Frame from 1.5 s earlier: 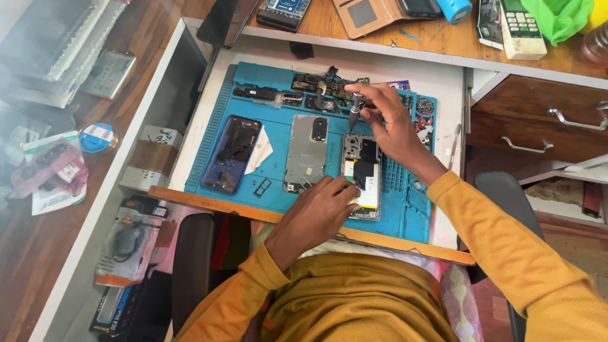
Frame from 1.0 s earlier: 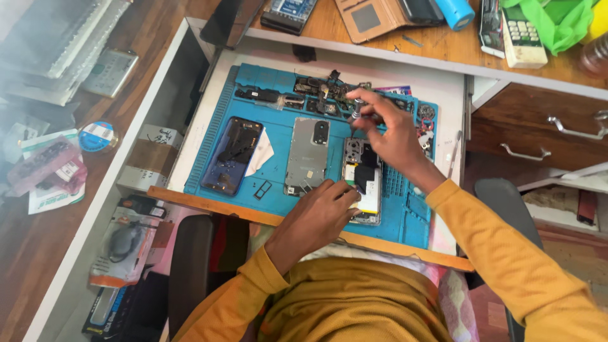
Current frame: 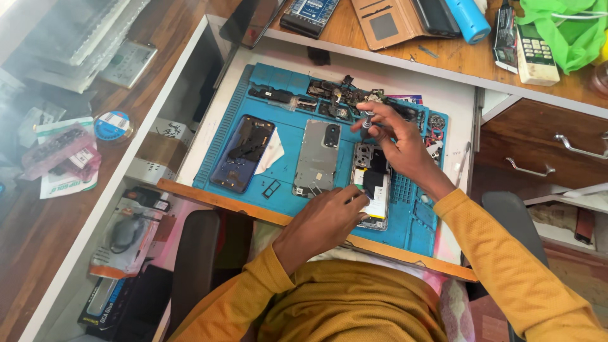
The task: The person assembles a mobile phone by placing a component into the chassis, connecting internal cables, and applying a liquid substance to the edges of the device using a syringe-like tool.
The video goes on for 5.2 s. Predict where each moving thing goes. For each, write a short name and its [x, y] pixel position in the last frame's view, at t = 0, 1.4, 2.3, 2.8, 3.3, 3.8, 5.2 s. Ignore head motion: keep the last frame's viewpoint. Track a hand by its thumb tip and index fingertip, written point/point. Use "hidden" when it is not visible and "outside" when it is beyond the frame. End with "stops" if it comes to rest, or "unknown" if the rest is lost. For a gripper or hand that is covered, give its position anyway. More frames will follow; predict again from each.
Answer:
silver precision screwdriver: [366, 124] [419, 132] [410, 129] [404, 127] [397, 131] stops
left hand: [364, 220]/[363, 205] [371, 235]/[345, 237] [376, 210]/[357, 204] [372, 205]/[376, 184] [371, 207]/[375, 184] [372, 204]/[376, 182] [370, 204]/[363, 202]
right hand: [366, 129]/[358, 105] [415, 133]/[434, 102] [405, 133]/[418, 96] [397, 134]/[400, 106] [404, 132]/[391, 108] [389, 137]/[393, 102] [392, 138]/[397, 108]

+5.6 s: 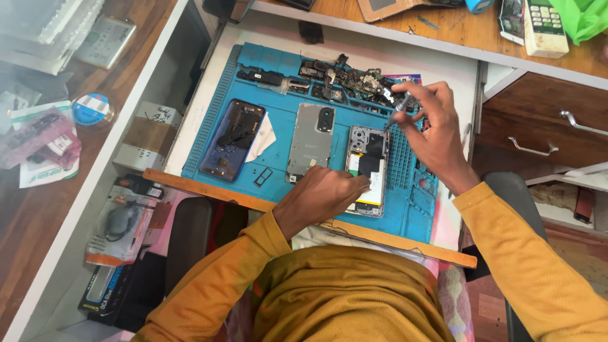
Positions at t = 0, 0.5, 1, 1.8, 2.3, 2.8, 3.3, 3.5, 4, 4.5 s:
silver precision screwdriver: [399, 110] [393, 114] [395, 110] [387, 102] [314, 126] [343, 111] [414, 130] [412, 130] stops
left hand: [363, 190]/[363, 187] [365, 189]/[360, 188] [364, 189]/[363, 185] [353, 191]/[358, 187] [357, 199]/[358, 195] [355, 200]/[362, 193] [361, 195]/[360, 193] [367, 194]/[363, 193] [368, 195]/[361, 193] [363, 189]/[361, 186]
right hand: [394, 114]/[397, 89] [398, 114]/[388, 91] [391, 113]/[393, 86] [378, 109]/[401, 67] [307, 136]/[310, 94] [341, 116]/[352, 78] [412, 127]/[426, 105] [408, 129]/[423, 103] [405, 132]/[421, 102] [405, 134]/[421, 104]

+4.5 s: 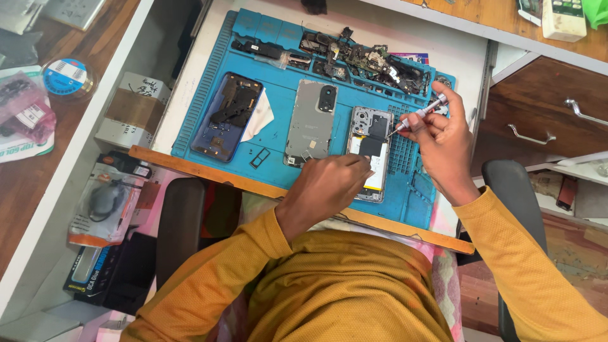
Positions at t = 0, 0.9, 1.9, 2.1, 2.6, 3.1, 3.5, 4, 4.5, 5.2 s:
silver precision screwdriver: [416, 116] [406, 120] [402, 122] [404, 120] [398, 123] [397, 121] [398, 122] [397, 122] [399, 121] [352, 108]
left hand: [365, 176]/[363, 173] [361, 170]/[362, 165] [345, 170]/[374, 151] [343, 170]/[371, 154] [364, 172]/[368, 158] [359, 172]/[363, 166] [362, 171]/[362, 166] [364, 170]/[364, 166] [365, 171]/[362, 167] [360, 194]/[378, 180]
right hand: [412, 118]/[432, 86] [412, 123]/[407, 92] [410, 123]/[409, 98] [407, 122]/[405, 94] [410, 122]/[393, 99] [410, 127]/[394, 103] [413, 125]/[396, 100] [408, 122]/[395, 101] [407, 120]/[395, 98] [347, 116]/[361, 70]

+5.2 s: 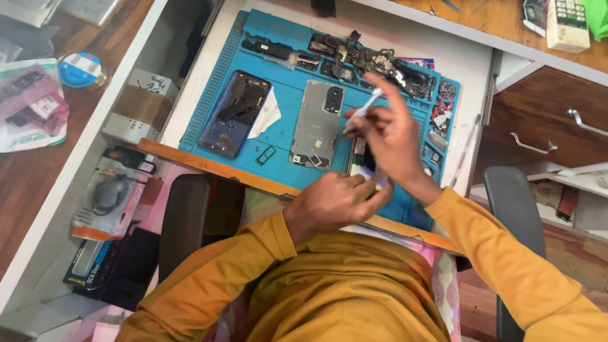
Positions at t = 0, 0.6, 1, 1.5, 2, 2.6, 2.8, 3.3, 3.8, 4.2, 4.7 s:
silver precision screwdriver: [359, 113] [365, 113] [419, 171] [411, 170] [409, 169] [407, 171] [407, 171] [411, 170] [410, 172] [404, 183] [396, 184]
left hand: [364, 197]/[383, 183] [371, 205]/[372, 199] [361, 187]/[359, 180] [362, 185]/[357, 178] [359, 181]/[359, 176] [371, 204]/[377, 195] [370, 205]/[375, 194] [370, 200]/[373, 193] [370, 200]/[370, 194] [365, 172]/[367, 167] [365, 168]/[358, 158]
right hand: [354, 121]/[369, 77] [365, 116]/[377, 80] [416, 171]/[434, 137] [406, 172]/[424, 135] [403, 170]/[420, 134] [403, 170]/[416, 137] [404, 170]/[420, 137] [407, 169]/[424, 136] [404, 173]/[423, 136] [409, 186]/[403, 164] [392, 196]/[396, 167]

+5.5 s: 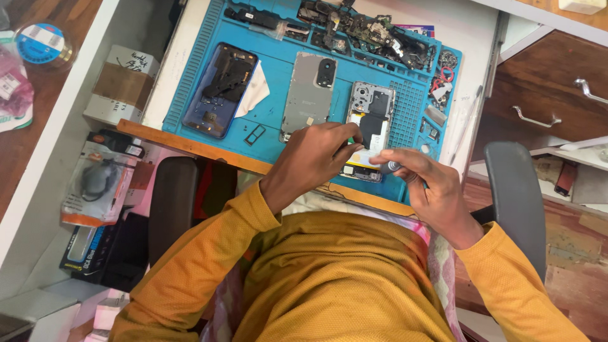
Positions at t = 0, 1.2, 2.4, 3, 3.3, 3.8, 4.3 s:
silver precision screwdriver: [389, 167] [386, 109] [365, 83] [397, 150] [396, 150] [399, 151] [381, 172]
left hand: [359, 147]/[356, 140] [355, 166]/[355, 152] [353, 168]/[360, 150] [350, 165]/[366, 145] [352, 165]/[367, 143] [349, 170]/[365, 146] [348, 169]/[365, 144]
right hand: [406, 172]/[388, 153] [386, 111]/[410, 62] [364, 82]/[378, 43] [393, 153]/[407, 115] [392, 154]/[408, 114] [394, 154]/[412, 114] [386, 178]/[375, 157]

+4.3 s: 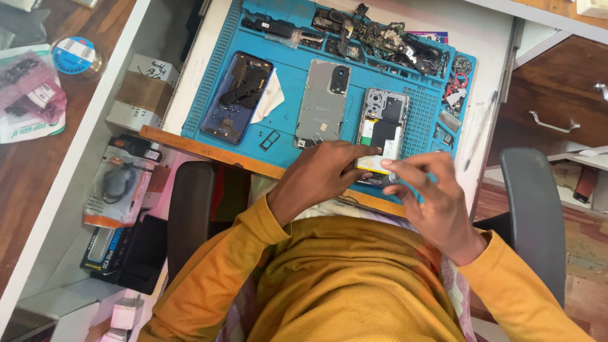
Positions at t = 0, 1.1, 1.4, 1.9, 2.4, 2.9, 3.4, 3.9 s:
silver precision screwdriver: [392, 178] [404, 162] [387, 181] stops
left hand: [359, 175]/[376, 150] [365, 178]/[377, 150] [365, 179]/[378, 151] [363, 179]/[377, 152] [363, 180]/[375, 152] [343, 168]/[373, 151] [364, 165]/[376, 151] [366, 165]/[374, 152]
right hand: [398, 184]/[387, 163] [402, 170]/[412, 128] [402, 188]/[386, 165] [407, 182]/[381, 163] [387, 187]/[388, 156] [402, 183]/[381, 165] [402, 185]/[386, 158] [406, 183]/[382, 163]

